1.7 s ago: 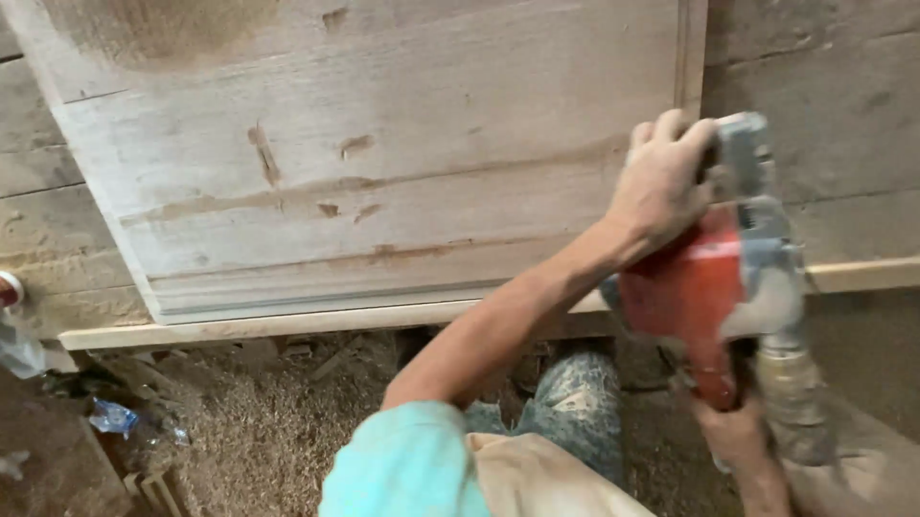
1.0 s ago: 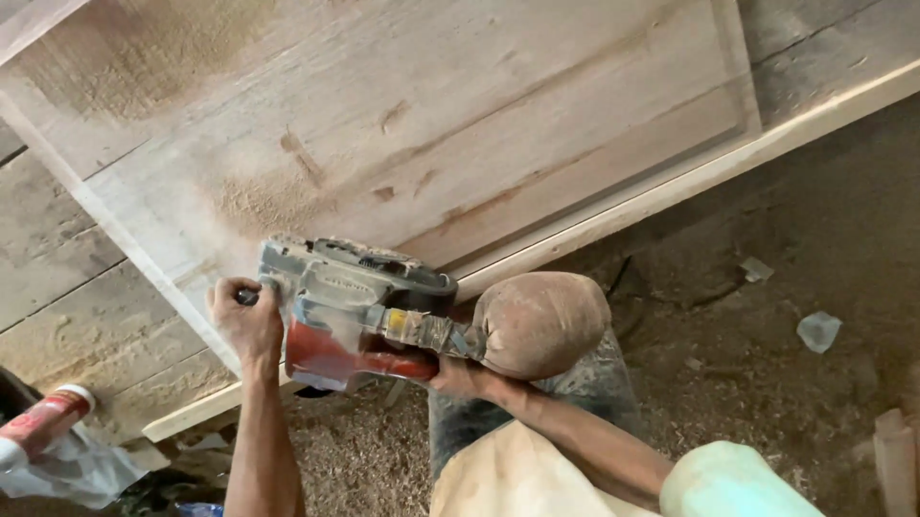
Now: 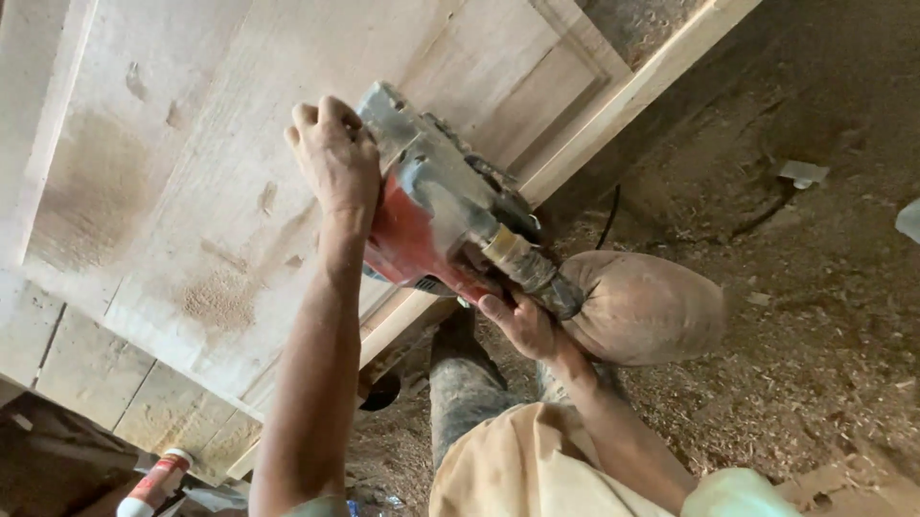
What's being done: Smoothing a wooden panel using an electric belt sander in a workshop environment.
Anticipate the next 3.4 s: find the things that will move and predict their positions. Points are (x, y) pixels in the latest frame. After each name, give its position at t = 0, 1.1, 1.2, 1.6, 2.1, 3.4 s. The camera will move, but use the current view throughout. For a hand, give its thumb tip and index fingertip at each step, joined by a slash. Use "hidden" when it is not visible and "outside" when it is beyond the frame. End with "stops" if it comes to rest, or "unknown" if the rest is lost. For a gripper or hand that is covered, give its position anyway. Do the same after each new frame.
red and grey belt sander with dust bag: (431, 215) (467, 150) (433, 174) (329, 291) (272, 388) (317, 350)
left hand: (354, 135)/(349, 129) (402, 25)/outside (365, 71)/(363, 49) (256, 232)/(249, 226) (212, 357)/(199, 363) (227, 330)/(230, 332)
right hand: (477, 301)/(489, 274) (517, 241)/(501, 260) (489, 263)/(478, 282) (385, 350)/(385, 348) (308, 440)/(334, 410) (394, 371)/(400, 365)

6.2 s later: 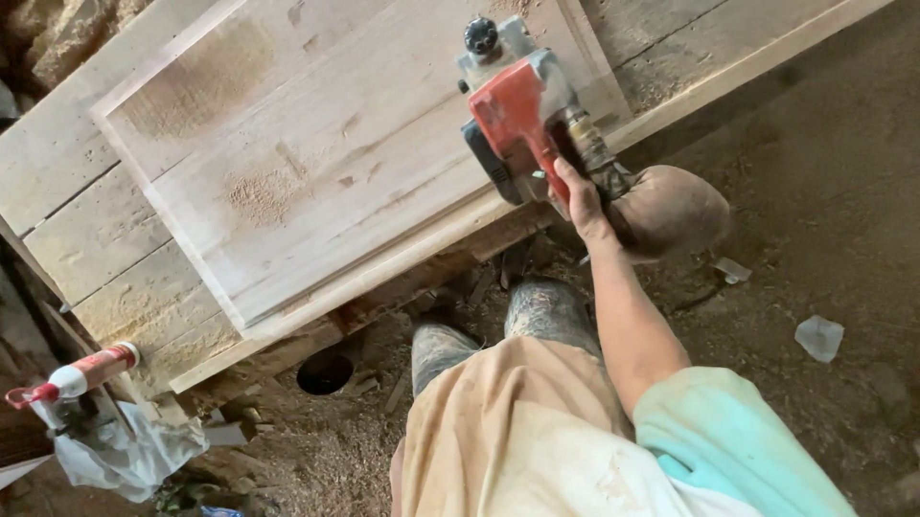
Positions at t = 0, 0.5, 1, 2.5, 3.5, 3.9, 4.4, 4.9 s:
red and grey belt sander with dust bag: (523, 115) (595, 63) (513, 99) (400, 234) (340, 258) (247, 316) (213, 320) (316, 233)
right hand: (556, 160)/(549, 184) (616, 117)/(589, 152) (525, 154)/(504, 182) (436, 270)/(442, 278) (385, 298)/(390, 312) (248, 348)/(276, 344) (193, 340)/(228, 341) (334, 262)/(353, 274)

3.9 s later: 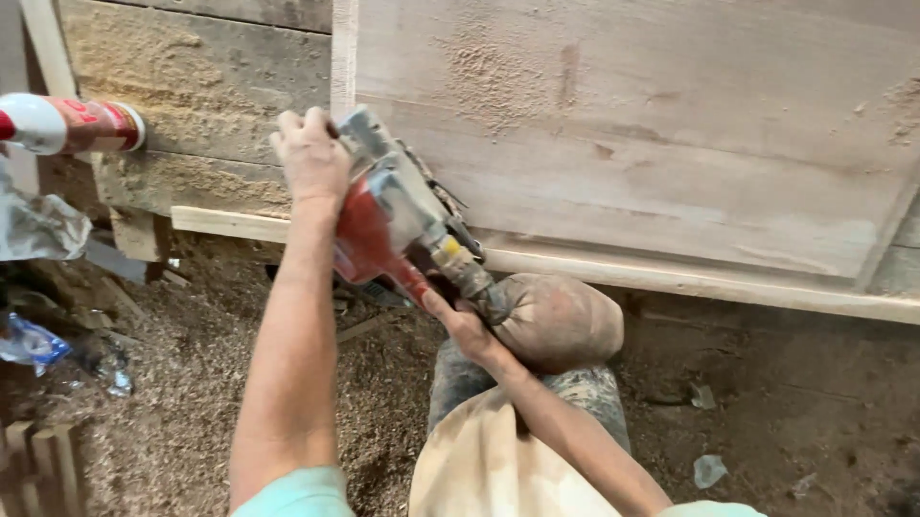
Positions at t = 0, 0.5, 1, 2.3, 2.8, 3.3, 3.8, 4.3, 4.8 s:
red and grey belt sander with dust bag: (388, 218) (345, 196) (562, 195) (828, 246) (652, 243) (791, 262) (727, 255) (563, 239) (669, 254)
left hand: (331, 147)/(329, 139) (278, 124)/(275, 117) (536, 92)/(545, 83) (867, 153)/(890, 150) (614, 155)/(624, 144) (796, 187)/(814, 155) (751, 158)/(757, 144) (528, 151)/(532, 140) (660, 169)/(666, 144)
right hand: (418, 284)/(419, 282) (386, 244)/(379, 250) (594, 259)/(566, 267) (818, 324)/(774, 297) (700, 316)/(652, 317) (778, 332)/(752, 333) (718, 330)/(689, 339) (600, 307)/(579, 305) (687, 323)/(656, 331)

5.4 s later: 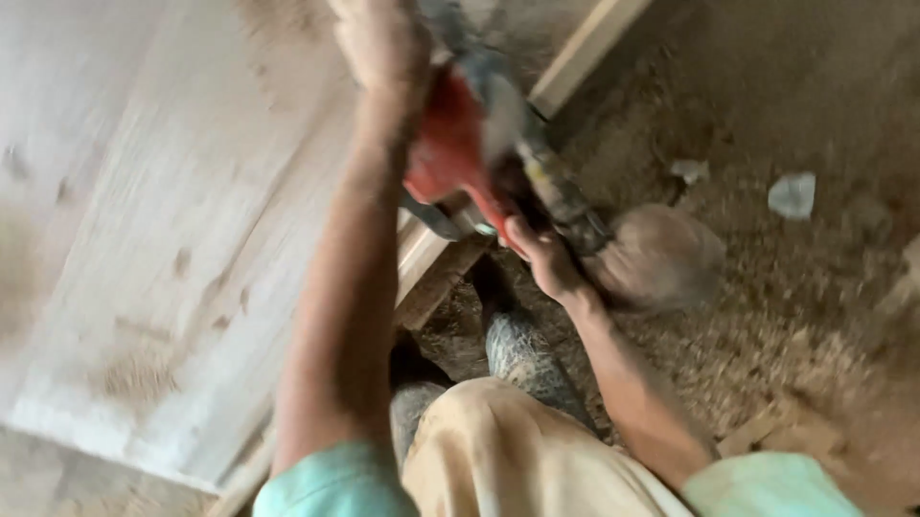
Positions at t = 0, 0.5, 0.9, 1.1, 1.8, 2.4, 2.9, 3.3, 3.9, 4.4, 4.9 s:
red and grey belt sander with dust bag: (460, 136) (345, 240) (207, 399) (156, 434) (47, 499) (128, 330) (286, 119) (355, 10) (213, 154) (93, 352) (53, 481)
left hand: (396, 28)/(394, 13) (272, 157)/(254, 145) (131, 366)/(88, 375) (108, 439)/(72, 454) (50, 478)/(21, 497) (163, 303)/(78, 299) (322, 92)/(205, 42) outside (264, 124)/(145, 70) (98, 340)/(20, 326) (45, 474)/(4, 478)
right hand: (513, 226)/(502, 216) (385, 320)/(392, 285) (228, 462)/(266, 419) (216, 483)/(248, 447) outside/(86, 515) (143, 391)/(184, 350) (324, 205)/(335, 160) (395, 102)/(407, 140) (292, 224)/(318, 249) (181, 383)/(213, 369) (111, 511)/(175, 453)

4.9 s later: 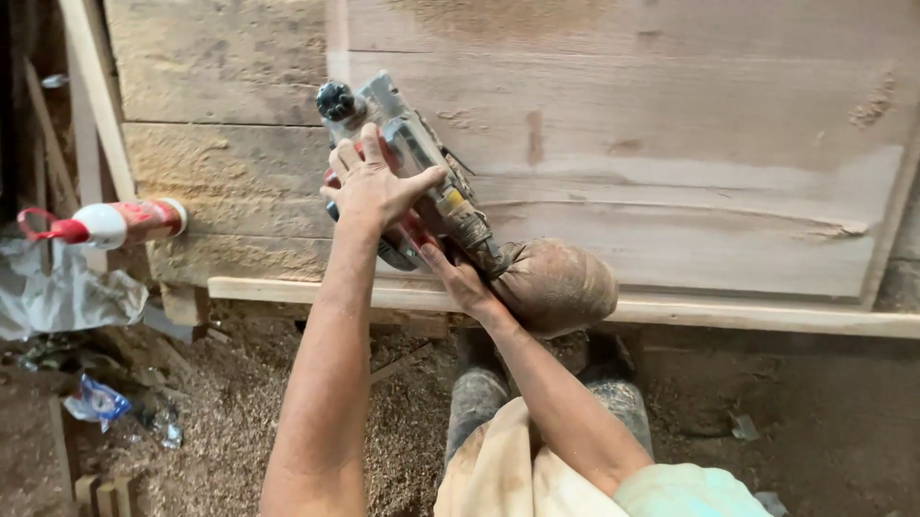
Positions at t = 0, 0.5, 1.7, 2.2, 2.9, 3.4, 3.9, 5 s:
red and grey belt sander with dust bag: (400, 172) (366, 208) (845, 225) outside (663, 158) (448, 167) (400, 206) (420, 208)
left hand: (449, 173)/(373, 127) (397, 199)/(321, 172) unknown
right hand: (418, 242)/(433, 246) (376, 267)/(395, 273) (841, 287)/(806, 306) (918, 255)/(854, 261) (651, 229)/(623, 256) (452, 240)/(452, 238) (433, 260)/(434, 259) (451, 290)/(456, 288)

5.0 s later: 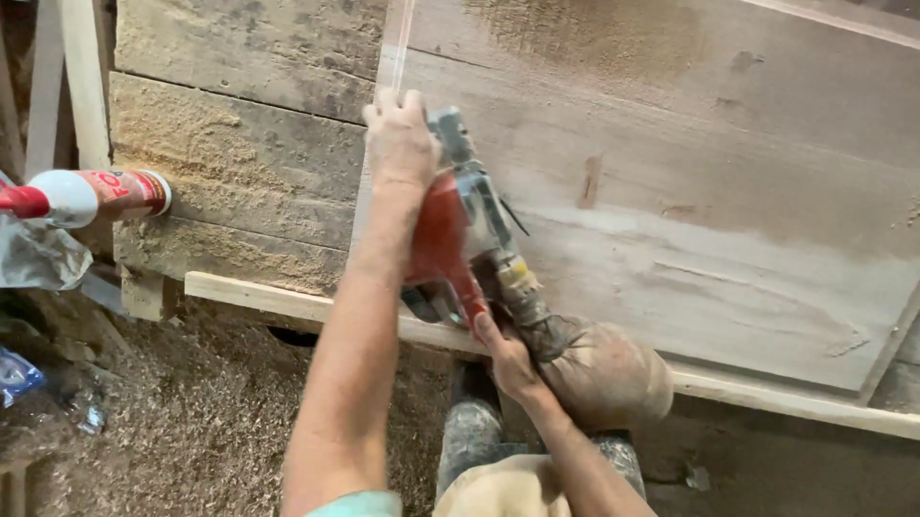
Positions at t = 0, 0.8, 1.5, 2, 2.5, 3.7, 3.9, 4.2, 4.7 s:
red and grey belt sander with dust bag: (453, 230) (520, 246) (846, 317) outside (846, 261) (859, 302) (808, 290) (693, 268) (483, 241)
left hand: (418, 134)/(418, 121) (484, 134)/(472, 132) (852, 211)/(868, 200) unknown
right hand: (478, 328)/(475, 321) (560, 328)/(540, 304) (879, 405)/(814, 370) outside/(892, 377) (882, 353)/(834, 313) (842, 387)/(791, 381) (780, 374)/(735, 357) (694, 353)/(660, 324) (519, 333)/(498, 311)

